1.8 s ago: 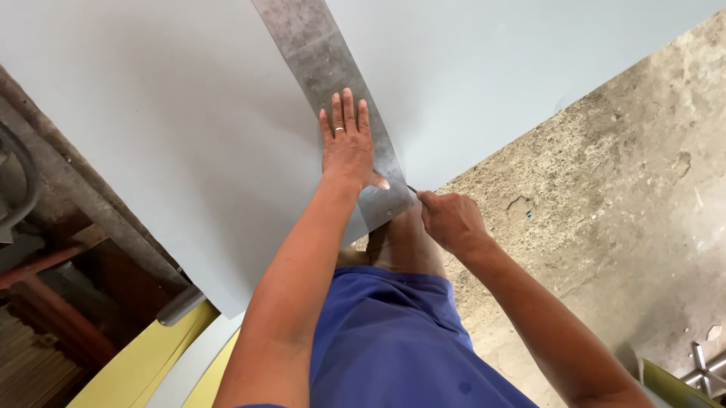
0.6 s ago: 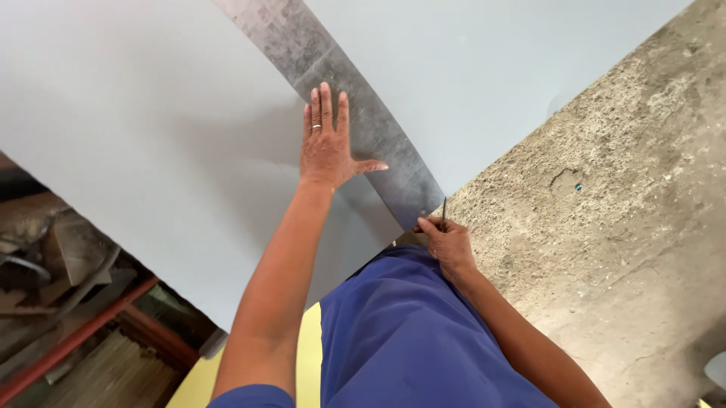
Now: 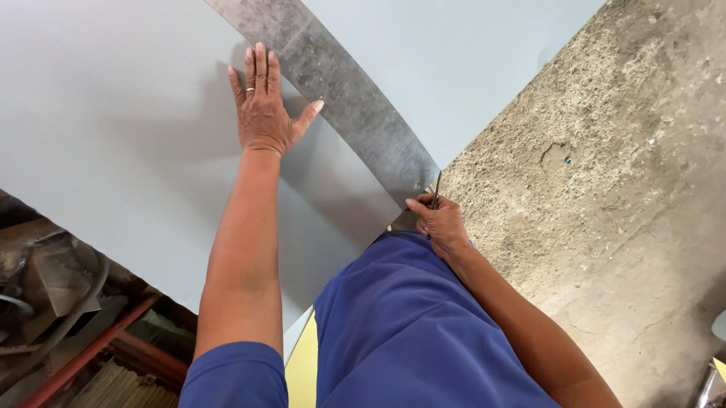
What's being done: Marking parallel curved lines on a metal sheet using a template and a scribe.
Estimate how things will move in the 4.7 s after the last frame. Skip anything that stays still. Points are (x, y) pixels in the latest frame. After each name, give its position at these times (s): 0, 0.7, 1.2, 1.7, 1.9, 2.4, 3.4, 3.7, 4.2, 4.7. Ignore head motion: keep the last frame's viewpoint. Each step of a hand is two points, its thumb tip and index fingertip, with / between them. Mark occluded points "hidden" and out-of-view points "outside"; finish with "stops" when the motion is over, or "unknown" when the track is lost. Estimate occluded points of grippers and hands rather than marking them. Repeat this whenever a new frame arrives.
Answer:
curved metal template strip: (321, 70) (309, 52) (292, 40) (294, 40) (294, 42) (296, 41) outside stops
pointed metal scribe with loop handle: (437, 190) (441, 187) (440, 188) (441, 187) (441, 187) (436, 191) outside outside outside outside
left hand: (321, 105)/(267, 52) (325, 103)/(270, 54) (324, 105)/(270, 58) (325, 105)/(270, 60) (325, 106)/(269, 62) (337, 97)/(266, 30) (338, 87)/outside (338, 94)/outside (339, 102)/(292, 0) (332, 98)/outside
right hand: (409, 203)/(415, 202) (414, 201)/(419, 202) (414, 199)/(419, 200) (416, 199)/(420, 201) (416, 199)/(421, 200) (411, 206)/(417, 208) outside outside outside unknown

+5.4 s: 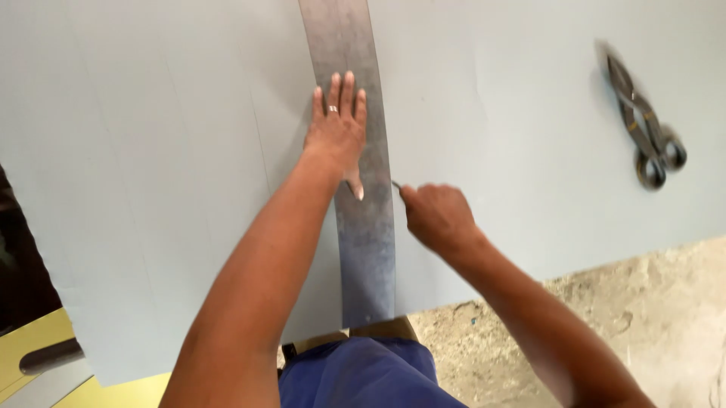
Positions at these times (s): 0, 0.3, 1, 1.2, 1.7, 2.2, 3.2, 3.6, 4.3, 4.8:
curved metal template strip: (358, 125) (358, 125) (358, 125) (358, 125) (358, 125) (369, 143) (369, 168) (375, 172) (375, 164) (378, 147)
pointed metal scribe with loop handle: (400, 188) (402, 222) (409, 199) (406, 199) (412, 280) (492, 308) (376, 305) (386, 311) stops
left hand: (349, 201)/(358, 91) (346, 191)/(360, 85) (362, 244)/(365, 146) (364, 244)/(366, 147) (370, 242)/(373, 146) (365, 238)/(372, 142) (358, 187)/(350, 114) (363, 184)/(353, 117) stops
right hand: (411, 199)/(413, 204) (413, 233)/(407, 229) (413, 208)/(406, 202) (417, 212)/(407, 208) (425, 293)/(417, 287) (483, 320)/(480, 313) (355, 308)/(351, 310) (362, 308)/(361, 307) stops

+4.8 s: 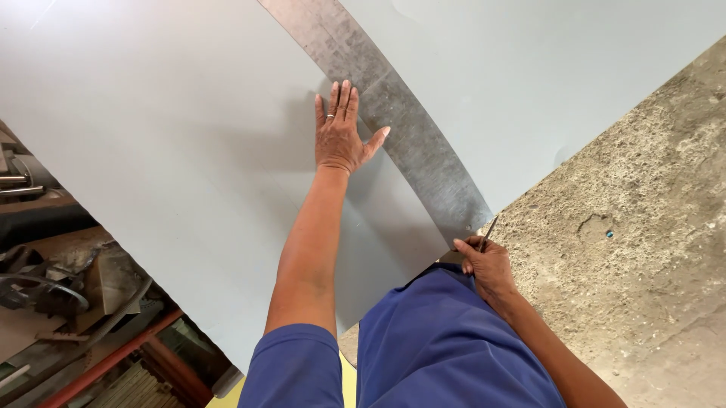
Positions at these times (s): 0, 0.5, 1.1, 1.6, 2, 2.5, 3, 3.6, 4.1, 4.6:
right hand: (458, 243)/(460, 244) (452, 244)/(454, 246) (466, 224)/(463, 228) (466, 225)/(461, 232) (467, 224)/(460, 231) (470, 224)/(462, 230) (467, 225)/(463, 232) stops

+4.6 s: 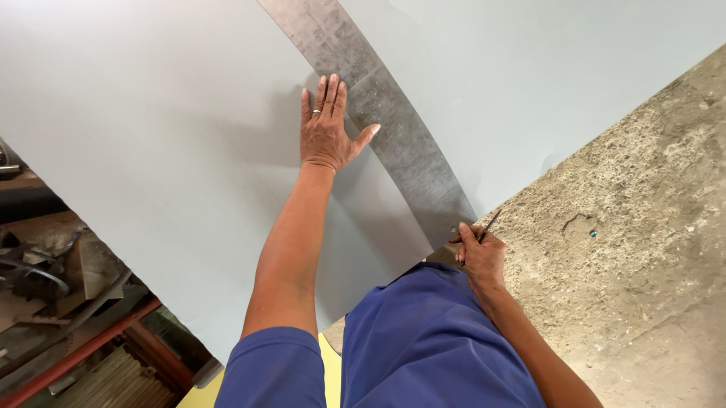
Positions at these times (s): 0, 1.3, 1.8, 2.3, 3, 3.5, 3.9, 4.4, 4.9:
curved metal template strip: (370, 91) (417, 80) stops
pointed metal scribe with loop handle: (487, 228) outside outside outside (450, 66) outside outside (460, 66) (501, 115)
left hand: (377, 126)/(340, 81) (386, 116)/(342, 25) (391, 123)/(359, 35) (392, 127)/(362, 41) (403, 97)/outside (389, 78)/outside (385, 77)/outside (413, 90)/outside (467, 150)/(424, 65)
right hand: (463, 225)/(458, 232) outside outside outside (461, 67)/(457, 66) outside outside (474, 77)/(463, 67) (506, 120)/(499, 114)

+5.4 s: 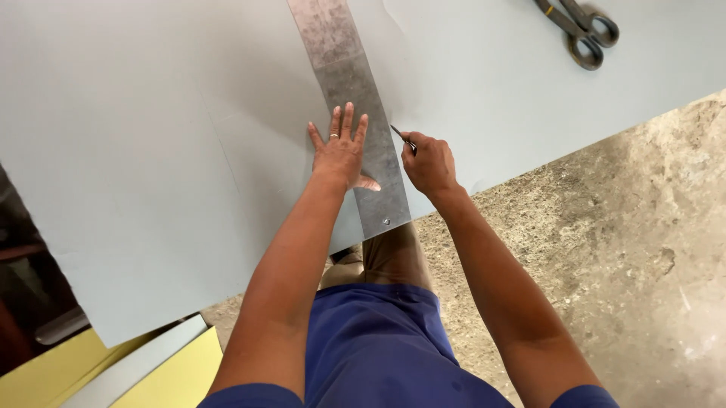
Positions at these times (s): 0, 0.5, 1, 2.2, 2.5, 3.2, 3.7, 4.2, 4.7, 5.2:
curved metal template strip: (351, 96) (351, 96) (351, 96) (351, 96) (354, 99) (352, 106) (362, 106) (363, 90) stops
pointed metal scribe with loop handle: (406, 139) (403, 146) (407, 156) (446, 242) (452, 234) (401, 264) (408, 259) (404, 262) (406, 259) (404, 256)
left hand: (377, 197)/(364, 116) (374, 196)/(362, 115) (371, 194)/(359, 116) (373, 198)/(362, 119) (388, 190)/(376, 115) (376, 142)/(353, 87) (367, 124)/(344, 84) stops
right hand: (408, 146)/(404, 139) (405, 151)/(401, 142) (395, 170)/(410, 149) (451, 255)/(442, 242) (441, 243)/(434, 243) (399, 245)/(392, 253) (407, 239)/(401, 243) stops

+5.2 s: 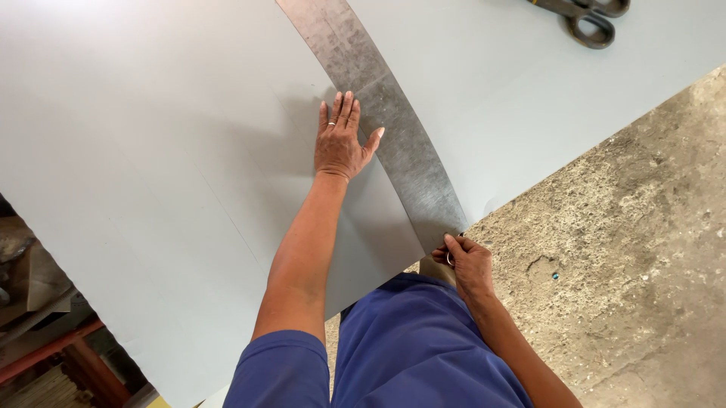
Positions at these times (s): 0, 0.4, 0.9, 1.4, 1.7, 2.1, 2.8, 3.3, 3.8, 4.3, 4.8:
curved metal template strip: (375, 97) (372, 97) (369, 107) (371, 105) (398, 74) stops
pointed metal scribe with loop handle: (451, 254) (450, 254) (450, 255) (452, 255) (471, 252) (540, 144) outside outside outside (476, 125) (501, 78)
left hand: (381, 130)/(355, 101) (379, 129)/(354, 101) (374, 129)/(348, 102) (377, 129)/(349, 102) (378, 121)/(352, 93) (382, 105)/(334, 19) (384, 103)/(351, 11) (384, 101)/(357, 13) (386, 113)/(362, 25) (404, 87)/outside (413, 95)/(390, 3)
right hand: (448, 237)/(443, 243) (447, 237)/(441, 244) (448, 236)/(440, 242) (448, 237)/(443, 243) (465, 245)/(457, 249) (529, 172)/(525, 143) outside outside outside (461, 113)/(456, 106) (481, 77)/(475, 70)

